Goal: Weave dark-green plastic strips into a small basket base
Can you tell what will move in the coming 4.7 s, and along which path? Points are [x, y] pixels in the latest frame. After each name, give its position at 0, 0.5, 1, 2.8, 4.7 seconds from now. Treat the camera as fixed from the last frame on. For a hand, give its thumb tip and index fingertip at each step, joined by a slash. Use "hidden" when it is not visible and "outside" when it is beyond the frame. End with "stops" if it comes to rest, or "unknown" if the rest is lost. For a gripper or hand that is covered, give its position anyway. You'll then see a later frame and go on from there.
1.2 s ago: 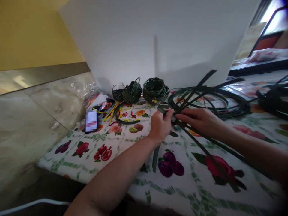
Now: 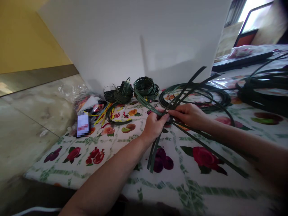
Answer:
dark-green woven strip basket base: [167, 116] [168, 116] [165, 118] [165, 112] [149, 102]
left hand: [172, 114]/[166, 113] [171, 114]/[165, 114] [170, 113]/[161, 114] [171, 117]/[170, 117] [157, 102]/[154, 104]
right hand: [164, 111]/[181, 119] [166, 110]/[181, 121] [166, 119]/[177, 125] [173, 105]/[181, 100] unknown

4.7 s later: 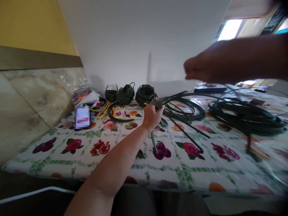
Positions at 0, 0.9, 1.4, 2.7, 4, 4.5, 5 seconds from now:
dark-green woven strip basket base: [158, 104] [159, 105] [162, 109] [166, 113] [164, 120] [167, 119] [165, 122]
left hand: [164, 106]/[161, 107] [161, 107]/[162, 107] [162, 110]/[164, 111] [168, 109]/[163, 109] [163, 114]/[162, 115] [178, 117]/[170, 121] [164, 110]/[169, 122]

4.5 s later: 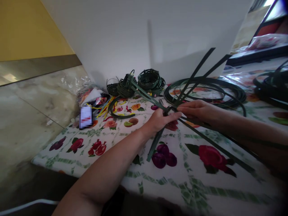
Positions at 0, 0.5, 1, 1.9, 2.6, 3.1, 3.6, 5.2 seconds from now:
dark-green woven strip basket base: [171, 113] [169, 117] [171, 117] [177, 112] [177, 111] [175, 117] [176, 117] [177, 113]
left hand: [186, 110]/[176, 115] [168, 100]/[176, 116] [173, 103]/[173, 115] [182, 109]/[174, 112] [181, 112]/[174, 111] [177, 112]/[172, 115] [178, 113]/[173, 115] [182, 111]/[174, 109]
right hand: [173, 110]/[187, 116] [172, 113]/[185, 119] [171, 115]/[183, 118] [180, 108]/[190, 114] [181, 108]/[197, 111] [179, 110]/[198, 117] [180, 109]/[203, 121] [178, 106]/[200, 116]

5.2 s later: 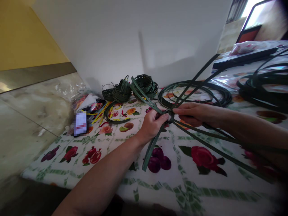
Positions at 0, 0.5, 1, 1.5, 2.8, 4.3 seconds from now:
dark-green woven strip basket base: [169, 116] [166, 114] [168, 115] [171, 115] [173, 138] [170, 130]
right hand: [169, 110]/[190, 118] [165, 112]/[179, 118] [165, 111]/[183, 117] [170, 110]/[188, 116] [170, 133]/[186, 134] unknown

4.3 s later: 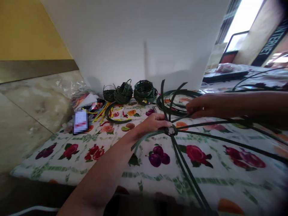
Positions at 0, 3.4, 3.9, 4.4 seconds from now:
dark-green woven strip basket base: [171, 130] [170, 120] [170, 121] [173, 124]
left hand: [174, 125]/[171, 125] [172, 115]/[167, 117] [170, 116]/[168, 117] [173, 118]/[170, 119]

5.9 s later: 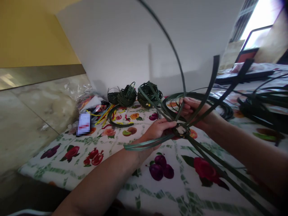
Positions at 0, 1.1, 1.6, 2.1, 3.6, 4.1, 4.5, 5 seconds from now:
dark-green woven strip basket base: [181, 130] [177, 131] [176, 133] [177, 132] [179, 135] [173, 127] [175, 129] [174, 126]
left hand: [179, 123]/[177, 125] [176, 123]/[174, 123] [175, 116]/[172, 127] [171, 119]/[167, 129] [179, 128]/[168, 127] [170, 122]/[160, 122] [173, 123]/[162, 123] [170, 119]/[161, 121]
right hand: [180, 98]/[183, 105] [169, 116]/[184, 127] [170, 119]/[184, 128] [169, 119]/[185, 127] [170, 118]/[180, 128] [180, 116]/[178, 120] [173, 113]/[174, 117] [174, 120]/[174, 122]

